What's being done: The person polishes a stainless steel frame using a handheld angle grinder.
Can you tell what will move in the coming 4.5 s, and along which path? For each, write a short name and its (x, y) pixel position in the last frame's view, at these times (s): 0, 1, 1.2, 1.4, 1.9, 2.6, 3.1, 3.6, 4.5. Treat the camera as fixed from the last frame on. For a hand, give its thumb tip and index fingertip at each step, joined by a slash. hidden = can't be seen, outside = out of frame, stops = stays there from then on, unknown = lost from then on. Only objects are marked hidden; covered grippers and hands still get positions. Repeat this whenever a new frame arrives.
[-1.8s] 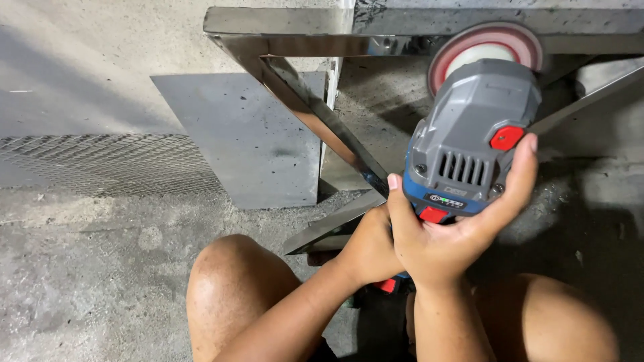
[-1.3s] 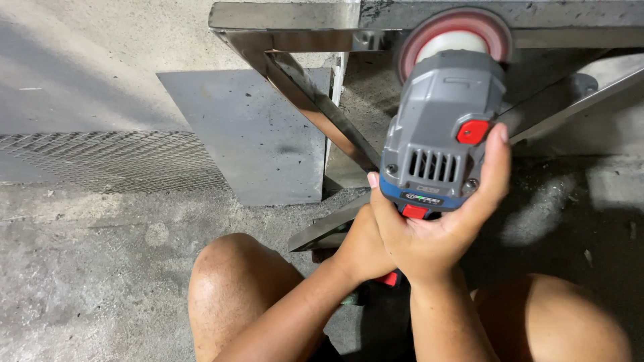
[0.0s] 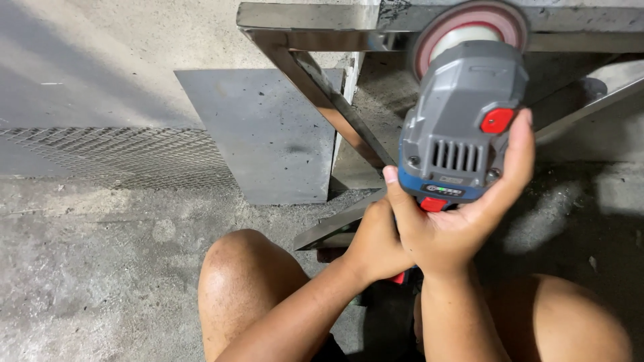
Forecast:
gray and blue angle grinder: (463, 125) (488, 124) (497, 119) (475, 115) (525, 121) (488, 126) (517, 127) (487, 119) (526, 138)
left hand: (427, 239)/(425, 208) (438, 241)/(431, 203) (438, 240)/(433, 202) (438, 239)/(434, 203) (457, 240)/(447, 196) (456, 232)/(454, 191) (453, 241)/(449, 202) (454, 243)/(450, 199) (459, 245)/(457, 199)
right hand: (395, 169)/(523, 124) (415, 166)/(550, 126) (422, 164)/(560, 126) (408, 164)/(535, 120) (442, 162)/(589, 127) (424, 170)/(558, 124) (446, 164)/(585, 134) (427, 163)/(564, 118) (457, 176)/(607, 145)

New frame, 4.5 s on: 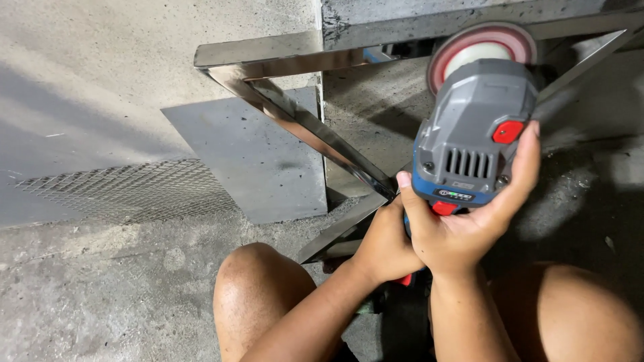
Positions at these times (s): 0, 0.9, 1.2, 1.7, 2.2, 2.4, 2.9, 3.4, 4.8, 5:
gray and blue angle grinder: (474, 134) (455, 126) (462, 124) (467, 120) (469, 120) (439, 120) (475, 120) (443, 123) (434, 120) (463, 118)
right hand: (412, 176)/(528, 135) (398, 169)/(508, 125) (403, 168)/(512, 126) (403, 168)/(516, 117) (404, 164)/(520, 123) (382, 174)/(489, 116) (406, 165)/(523, 122) (385, 176)/(494, 117) (380, 170)/(486, 116) (399, 162)/(516, 117)

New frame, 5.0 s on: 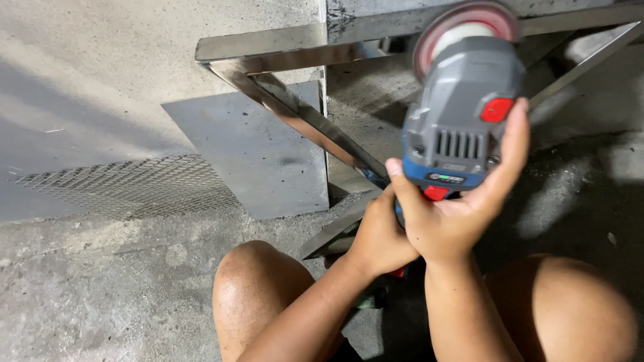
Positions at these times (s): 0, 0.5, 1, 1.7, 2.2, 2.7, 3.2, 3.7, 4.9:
gray and blue angle grinder: (464, 114) (500, 134) (497, 136) (482, 122) (487, 123) (474, 124) (501, 116) (477, 117) (484, 113)
left hand: (426, 230)/(418, 195) (428, 243)/(425, 201) (425, 242)/(421, 200) (429, 232)/(425, 196) (432, 231)/(427, 192) (434, 232)/(429, 192) (436, 238)/(433, 191) (434, 238)/(432, 197) (431, 240)/(426, 189)
right hand: (398, 159)/(519, 112) (426, 171)/(552, 141) (422, 172)/(552, 144) (413, 163)/(534, 131) (419, 162)/(541, 125) (410, 164)/(529, 124) (430, 157)/(557, 119) (412, 164)/(535, 115) (414, 158)/(540, 118)

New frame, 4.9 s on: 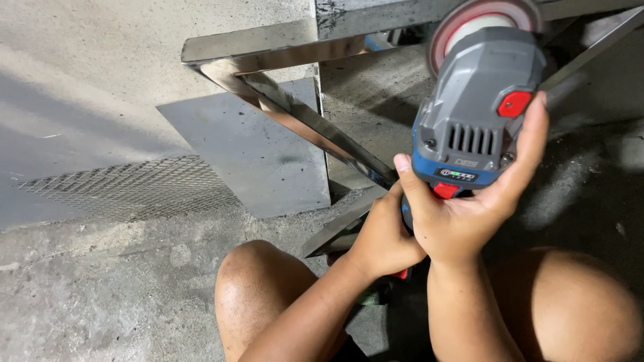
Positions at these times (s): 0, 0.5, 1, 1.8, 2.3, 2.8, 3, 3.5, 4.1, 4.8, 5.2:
gray and blue angle grinder: (479, 109) (501, 109) (481, 111) (458, 106) (548, 118) (529, 113) (507, 111) (488, 116) (505, 111) (503, 112) (458, 107)
left hand: (429, 238)/(423, 187) (438, 236)/(429, 192) (431, 239)/(428, 191) (429, 238)/(422, 192) (449, 247)/(435, 197) (443, 239)/(430, 197) (438, 241)/(427, 192) (438, 246)/(425, 185) (442, 243)/(430, 188) (439, 245)/(426, 189) (436, 242)/(422, 183)
right hand: (408, 157)/(535, 113) (424, 157)/(560, 110) (406, 160)/(539, 113) (390, 162)/(518, 104) (456, 151)/(612, 125) (445, 152)/(591, 117) (431, 153)/(568, 113) (420, 161)/(549, 118) (425, 157)/(567, 110) (427, 156)/(564, 114) (395, 166)/(521, 100)

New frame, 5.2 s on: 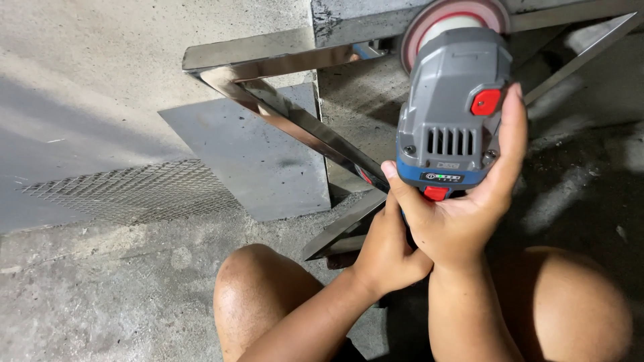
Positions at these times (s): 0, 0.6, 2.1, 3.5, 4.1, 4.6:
gray and blue angle grinder: (453, 108) (457, 104) (532, 126) (481, 110) (455, 110) (471, 112)
left hand: (433, 241)/(419, 183) (436, 241)/(421, 181) (450, 256)/(428, 195) (430, 242)/(416, 188) (422, 244)/(407, 191) (428, 248)/(412, 190)
right hand: (392, 165)/(513, 100) (391, 163)/(518, 96) (447, 173)/(595, 124) (409, 161)/(539, 105) (392, 169)/(513, 104) (406, 162)/(529, 110)

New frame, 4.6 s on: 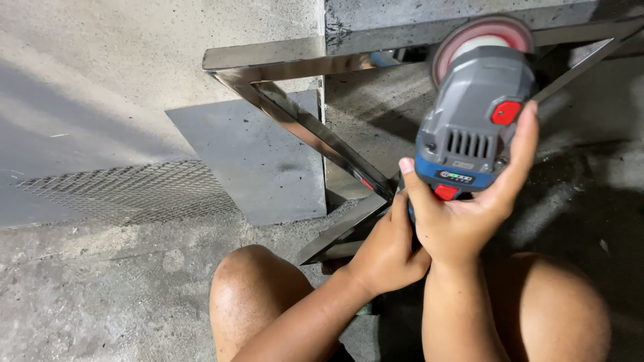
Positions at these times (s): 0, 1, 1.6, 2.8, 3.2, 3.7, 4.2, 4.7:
gray and blue angle grinder: (474, 118) (443, 109) (481, 110) (439, 110) (414, 111) (431, 104) (425, 104) (408, 107)
left hand: (429, 247)/(415, 192) (423, 244)/(407, 191) (427, 244)/(410, 185) (409, 246)/(393, 194) (408, 244)/(387, 201) (411, 247)/(394, 194) (413, 243)/(390, 190) (405, 242)/(386, 196)
right hand: (413, 162)/(530, 115) (385, 161)/(493, 104) (412, 155)/(533, 111) (378, 160)/(485, 109) (359, 167)/(456, 106) (371, 160)/(476, 102) (367, 161)/(468, 99) (357, 165)/(450, 103)

